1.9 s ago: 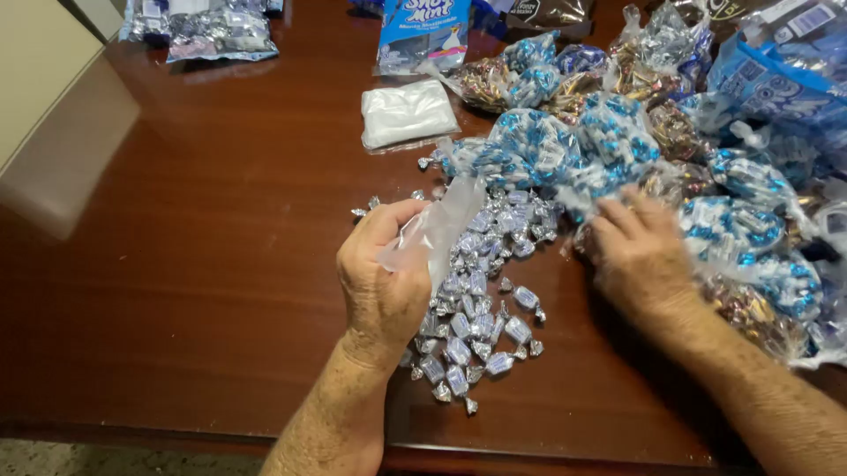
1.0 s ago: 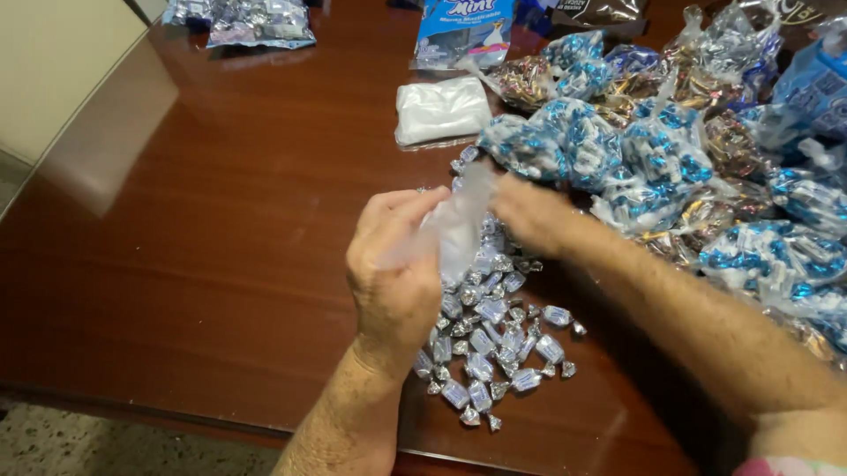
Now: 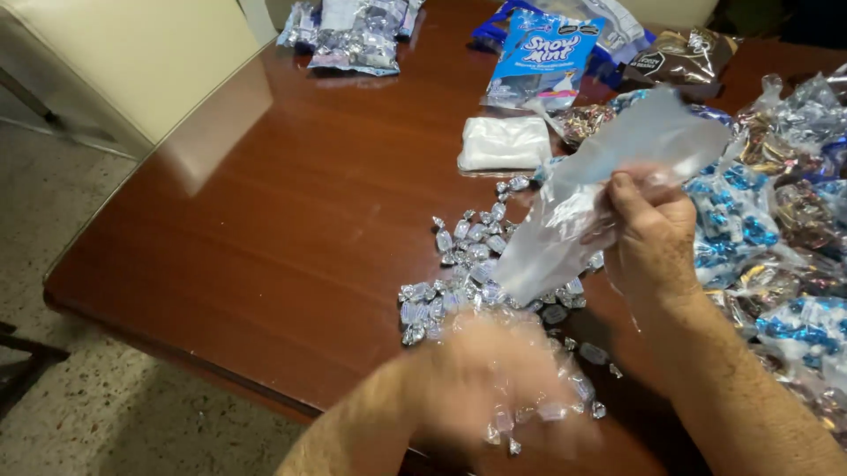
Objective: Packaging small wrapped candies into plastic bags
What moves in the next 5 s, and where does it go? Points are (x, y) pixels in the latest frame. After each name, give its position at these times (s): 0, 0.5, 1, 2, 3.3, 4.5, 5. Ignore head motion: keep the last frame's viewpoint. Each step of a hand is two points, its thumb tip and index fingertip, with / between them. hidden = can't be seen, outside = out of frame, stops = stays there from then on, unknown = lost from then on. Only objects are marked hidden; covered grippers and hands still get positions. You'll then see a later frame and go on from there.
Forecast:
clear plastic bag: (596, 192) (565, 189) (509, 240) (338, 203) (368, 220) (372, 257) (358, 247)
left hand: (572, 447)/(582, 432) (499, 228)/(485, 226) (505, 243)/(505, 247) (291, 164)/(274, 163) (331, 170)/(330, 186) (330, 179)/(339, 192) (300, 172)/(308, 186)
right hand: (617, 179)/(621, 177) (622, 166)/(646, 154) (535, 232)/(534, 245) (512, 229)/(501, 207) (518, 240)/(528, 229) (350, 217)/(345, 195) (334, 218)/(344, 199)

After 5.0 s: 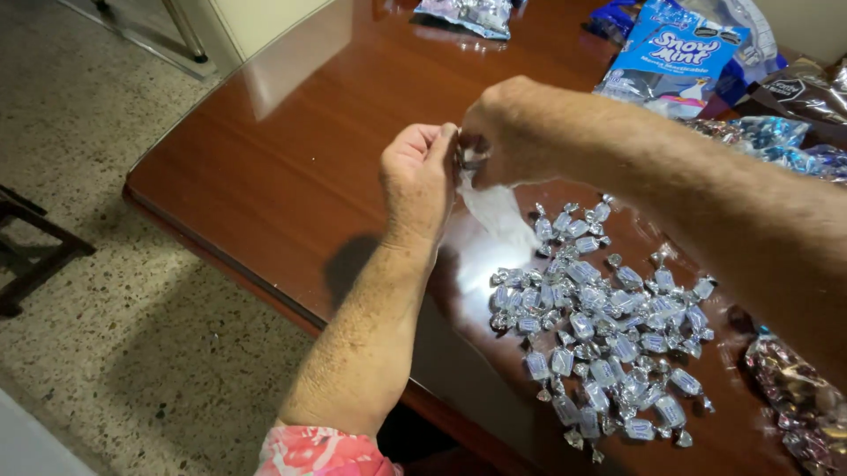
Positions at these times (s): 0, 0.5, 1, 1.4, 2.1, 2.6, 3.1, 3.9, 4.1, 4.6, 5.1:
clear plastic bag: (490, 218) (458, 190) (453, 174) (464, 169) (464, 171) (466, 175) (475, 182) (492, 202) (466, 225) (465, 215) (465, 192)
left hand: (450, 124)/(454, 142) (416, 115)/(421, 128) (414, 104)/(420, 123) (427, 103)/(430, 123) (430, 106)/(431, 124) (436, 107)/(435, 128) (455, 119)/(451, 136) (484, 137)/(479, 162) (464, 134)/(465, 155) (448, 122)/(454, 147) (436, 121)/(440, 140)
right hand: (475, 183)/(486, 165) (480, 149)/(489, 153) (641, 206)/(598, 180) (585, 216)/(591, 184) (571, 239)/(567, 225) (528, 210)/(537, 202) (559, 243)/(543, 233) (585, 128)/(621, 112) (479, 182)/(464, 167) (486, 187)/(474, 155) (472, 122)/(502, 150)

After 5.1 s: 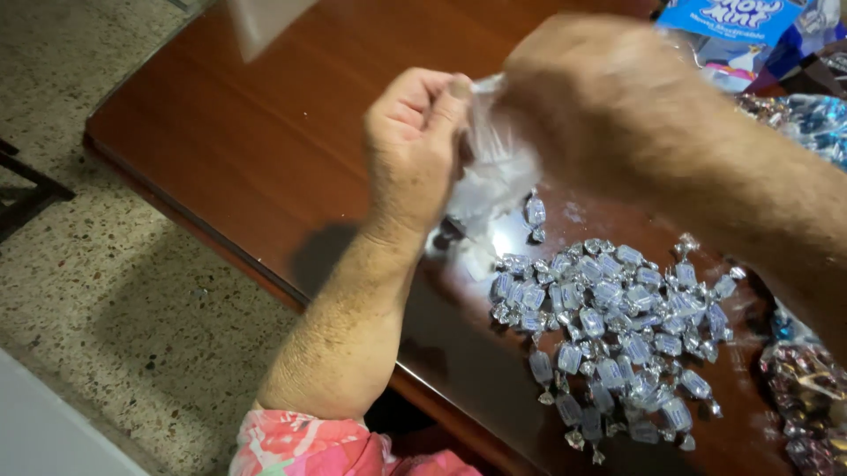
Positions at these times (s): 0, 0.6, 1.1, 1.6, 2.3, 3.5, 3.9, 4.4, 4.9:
clear plastic bag: (490, 172) (499, 160) (504, 161) (514, 178) (494, 206) (503, 179) (497, 177) (510, 177) (511, 188)
small handful of silver-wrapped candies: hidden hidden hidden hidden hidden (689, 224) (721, 250) (686, 291) (696, 259)
left hand: (463, 79)/(466, 104) (466, 73)/(465, 98) (480, 78)/(472, 99) (499, 94)/(490, 115) (497, 101)/(493, 130) (485, 94)/(492, 99) (478, 87)/(479, 96) (496, 88)/(489, 109) (504, 105)/(502, 118)
right hand: (506, 83)/(539, 123) (683, 147)/(688, 141) (718, 188)/(725, 190) (679, 278)/(689, 264) (503, 155)/(511, 145) (679, 243)/(679, 222) (753, 219)/(709, 213) (675, 306)/(665, 281) (677, 269)/(679, 253)

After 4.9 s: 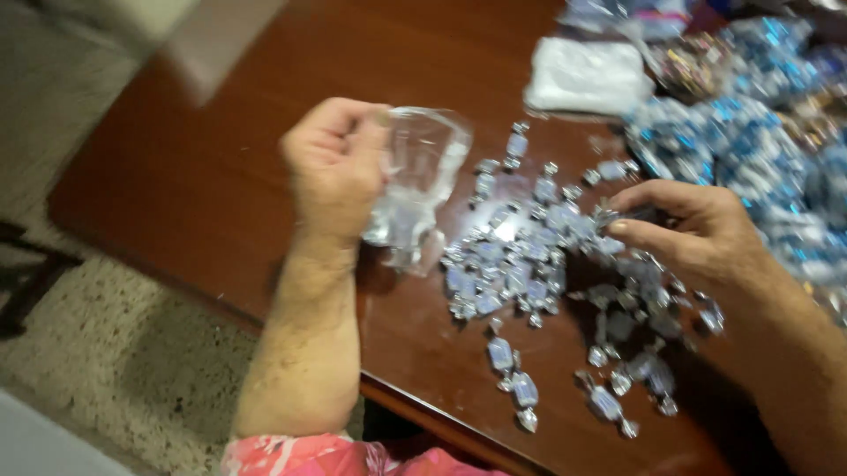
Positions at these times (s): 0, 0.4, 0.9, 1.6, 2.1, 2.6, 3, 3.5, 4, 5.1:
clear plastic bag: (417, 188) (408, 196) (394, 180) (390, 174) (389, 178) (389, 182) (391, 181) (386, 175) (391, 180) (409, 178)
pile of silver-wrapped candies: (562, 264) (562, 264) (562, 264) (562, 264) (562, 264) (562, 264) (562, 264) (562, 264) (581, 267) (591, 265)
small handful of silver-wrapped candies: (625, 218) (421, 120) hidden hidden hidden hidden hidden hidden hidden hidden
left hand: (386, 111)/(389, 123) (380, 114)/(392, 128) (361, 107)/(367, 141) (358, 101)/(364, 128) (357, 104)/(367, 130) (363, 105)/(367, 134) (364, 107)/(371, 137) (353, 108)/(361, 138) (359, 105)/(371, 126) (372, 105)/(375, 122)
right hand: (608, 232)/(608, 215) (419, 156)/(395, 120) (398, 99)/(365, 59) (446, 167)/(488, 179) (494, 213)/(491, 206) (496, 220)/(511, 216) (411, 133)/(402, 87) (384, 89)/(352, 65) (463, 278)/(466, 253) (588, 150)/(568, 142)

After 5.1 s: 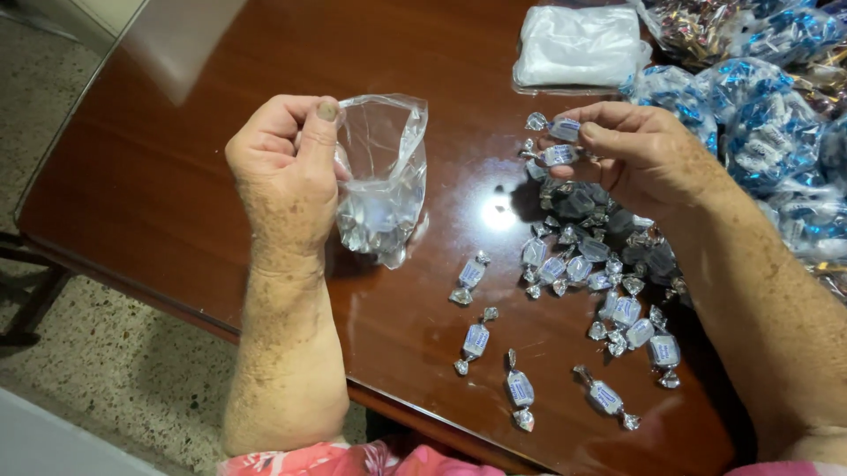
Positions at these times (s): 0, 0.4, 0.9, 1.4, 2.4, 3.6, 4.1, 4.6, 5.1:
clear plastic bag: (381, 178) (379, 182) (370, 204) (359, 209) (334, 179) (349, 184) (343, 212) (348, 178) (375, 174)
small handful of silver-wrapped candies: (560, 141) (557, 137) (356, 91) (362, 109) hidden hidden hidden hidden hidden
left hand: (332, 102)/(339, 120) (334, 106)/(343, 114) (330, 113)/(346, 122) (307, 105)/(325, 135) (266, 106)/(293, 133) (302, 110)/(315, 152) (296, 113)/(317, 128) (298, 108)/(316, 129) (327, 107)/(341, 107)
right hand: (578, 132)/(557, 123) (562, 147)/(549, 121) (363, 70)/(344, 65) (402, 112)/(349, 89) (452, 299)/(418, 280) (533, 389)/(525, 357) (374, 185)/(368, 142) (503, 215)/(523, 115) (613, 194)/(614, 188)

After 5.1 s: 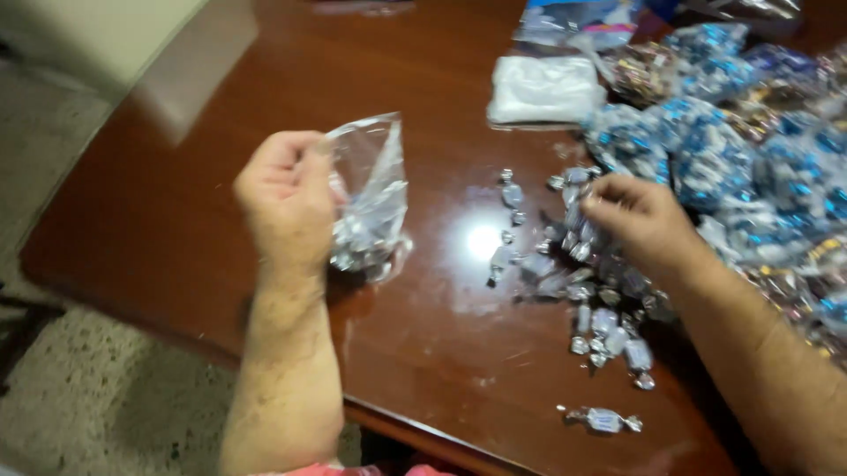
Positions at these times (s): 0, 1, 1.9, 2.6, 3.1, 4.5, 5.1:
clear plastic bag: (368, 198) (377, 194) (374, 189) (372, 191) (358, 202) (343, 194) (339, 217)
left hand: (326, 142)/(338, 142) (326, 140)/(333, 153) (327, 139)/(331, 148) (329, 140)/(331, 153) (325, 143)/(331, 161) (302, 148)/(317, 157) (290, 149)/(307, 161)
right hand: (579, 212)/(580, 207) (612, 222)/(581, 175) (590, 222)/(601, 223) (556, 265)/(528, 262) (533, 269)/(527, 268) (303, 64)/(300, 68) (319, 154)/(301, 144)

